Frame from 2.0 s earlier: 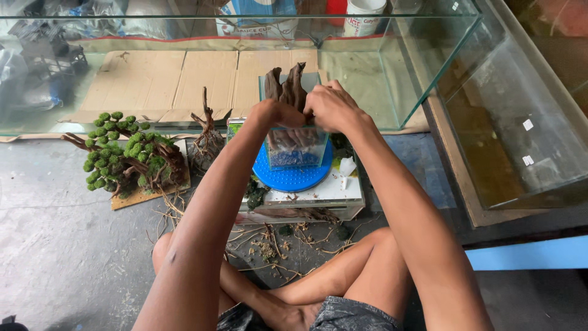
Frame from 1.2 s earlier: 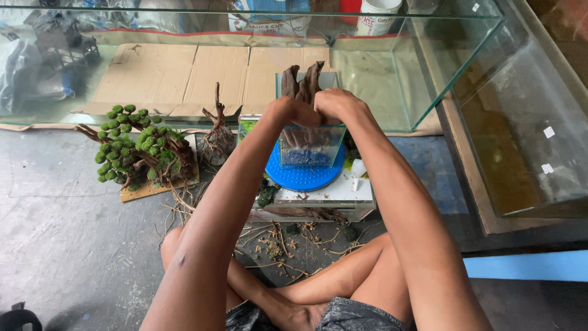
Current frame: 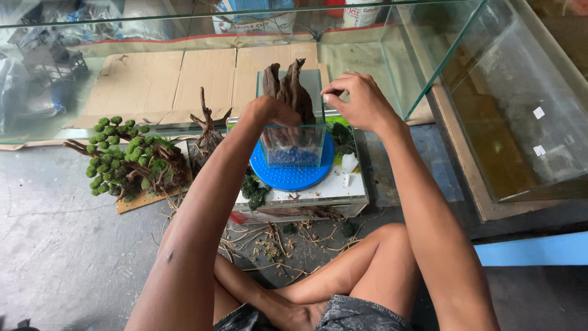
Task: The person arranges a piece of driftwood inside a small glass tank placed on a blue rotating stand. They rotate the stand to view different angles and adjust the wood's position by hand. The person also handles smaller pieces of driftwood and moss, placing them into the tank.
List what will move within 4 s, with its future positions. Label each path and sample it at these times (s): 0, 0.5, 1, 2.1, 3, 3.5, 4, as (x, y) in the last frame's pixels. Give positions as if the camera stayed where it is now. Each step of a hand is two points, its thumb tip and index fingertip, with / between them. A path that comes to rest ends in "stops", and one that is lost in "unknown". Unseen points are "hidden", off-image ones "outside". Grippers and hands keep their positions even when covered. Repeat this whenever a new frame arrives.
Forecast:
left hand: (313, 137)/(301, 149) (319, 147)/(301, 149) (313, 147)/(308, 156) (273, 71)/(263, 69) (290, 271)/(294, 261) (292, 267)/(293, 265) (294, 268)/(293, 265)
right hand: (328, 101)/(323, 103) (329, 114)/(324, 112) (329, 119)/(325, 114) (300, 106)/(297, 98) (285, 80)/(295, 68) (285, 192)/(286, 177) (301, 195)/(311, 178)

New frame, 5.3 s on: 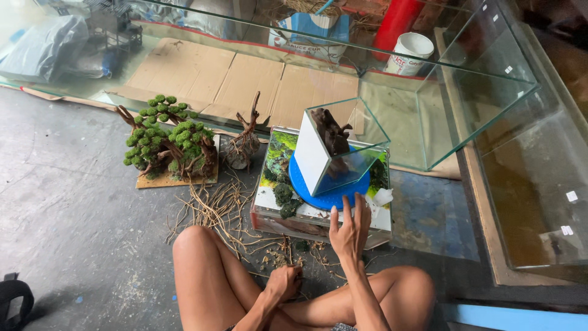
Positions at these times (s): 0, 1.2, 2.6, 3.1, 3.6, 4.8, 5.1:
large dark brown driftwood: (331, 138) (332, 138) (347, 131) (356, 131) (362, 133) (354, 152) (354, 154)
small glass tank: (338, 147) (340, 146) (350, 146) (349, 146) (352, 147) (347, 153) (347, 153)
right hand: (335, 213)/(344, 202) (333, 222)/(335, 206) (291, 220)/(304, 203) (298, 218)/(314, 202) (315, 222)/(325, 210) (320, 216)/(310, 199) (314, 218)/(306, 196)

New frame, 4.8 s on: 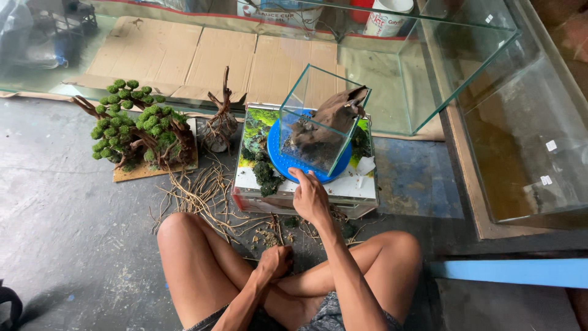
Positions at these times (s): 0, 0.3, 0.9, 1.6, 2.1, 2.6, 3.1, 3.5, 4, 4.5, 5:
left hand: (290, 266)/(287, 264) (288, 255)/(289, 258) (288, 269)/(286, 267) (288, 265)/(286, 270) (289, 263)/(285, 268) (290, 262)/(296, 259) (284, 262)/(288, 252) (286, 271)/(291, 261) (258, 249)/(259, 254) (273, 255)/(272, 250) (276, 255)/(276, 251)
right hand: (302, 191)/(290, 175) (296, 193)/(286, 172) (282, 197)/(276, 170) (274, 200)/(273, 166) (276, 196)/(273, 167) (278, 198)/(275, 170) (286, 198)/(274, 173) (286, 198)/(276, 171) (291, 201)/(277, 179) (308, 211)/(300, 206) (309, 245)/(301, 242)

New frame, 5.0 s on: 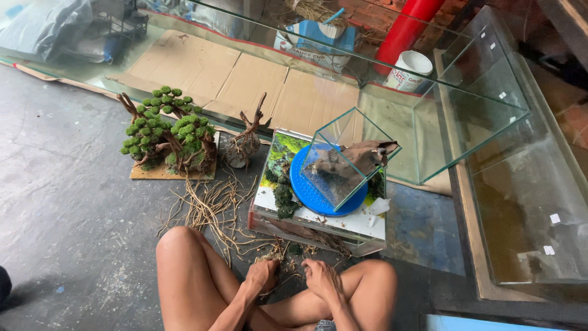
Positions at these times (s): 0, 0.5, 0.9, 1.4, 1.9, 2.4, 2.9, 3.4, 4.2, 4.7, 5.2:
left hand: (276, 280)/(276, 276) (277, 281)/(277, 278) (280, 274)/(277, 276) (280, 269)/(277, 275) (283, 270)/(286, 265) (255, 216)/(255, 198) (264, 210)/(260, 202) stops
right hand: (312, 275)/(303, 271) (313, 266)/(305, 254) (325, 265)/(330, 245) (338, 257)/(349, 241) (340, 242)/(343, 220) (338, 240)/(339, 214) stops

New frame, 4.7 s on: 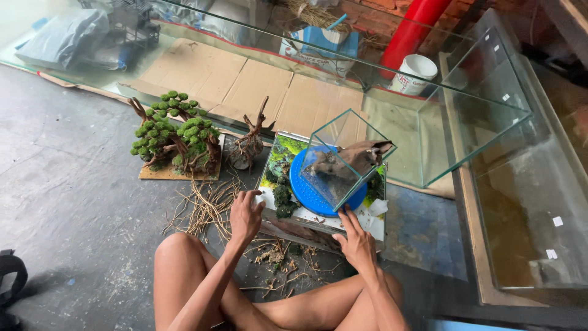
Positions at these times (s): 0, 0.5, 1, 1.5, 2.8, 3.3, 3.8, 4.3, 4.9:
large dark brown driftwood: (352, 159) (352, 159) (352, 159) (352, 159) (352, 159) (361, 145) (364, 149) (368, 146) (366, 122)
small grey stone: hidden hidden hidden hidden (344, 216) (407, 158) (412, 138) (423, 145) (402, 144)
left hand: (266, 208)/(262, 198) (265, 207)/(262, 199) (261, 208)/(257, 201) (195, 256)/(200, 250) (330, 140)/(324, 123) (338, 159)/(331, 139) (373, 164)/(381, 117) (384, 147)/(387, 138) (379, 110)/(380, 100)
right hand: (337, 241)/(339, 215) (334, 239)/(340, 215) (328, 239)/(337, 216) (255, 269)/(248, 260) (338, 218)/(345, 208) (419, 155)/(412, 152) (417, 131)/(408, 136) (432, 140)/(416, 139) (391, 160)/(401, 141)

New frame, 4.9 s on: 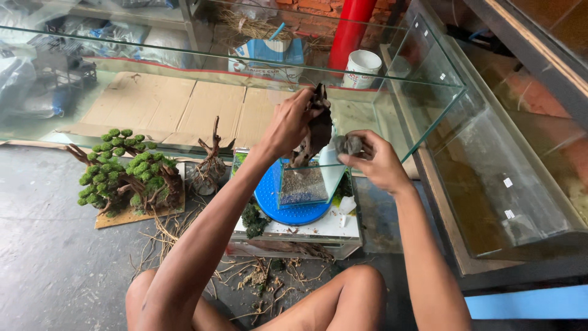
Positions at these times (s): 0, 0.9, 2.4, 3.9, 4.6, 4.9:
large dark brown driftwood: (312, 129) (299, 43) (295, 72) (320, 113) (320, 128) (317, 127)
small grey stone: (348, 144) (337, 130) hidden (313, 179) stops
left hand: (319, 115)/(318, 106) outside/(278, 2) (288, 58)/(281, 23) (333, 94)/(326, 89) (332, 118)/(328, 110) (326, 115)/(323, 108)
right hand: (340, 162)/(347, 142) (335, 131)/(336, 131) (319, 182)/(321, 179) (340, 121)/(334, 122) (342, 148)/(343, 144) (341, 151)/(341, 147)

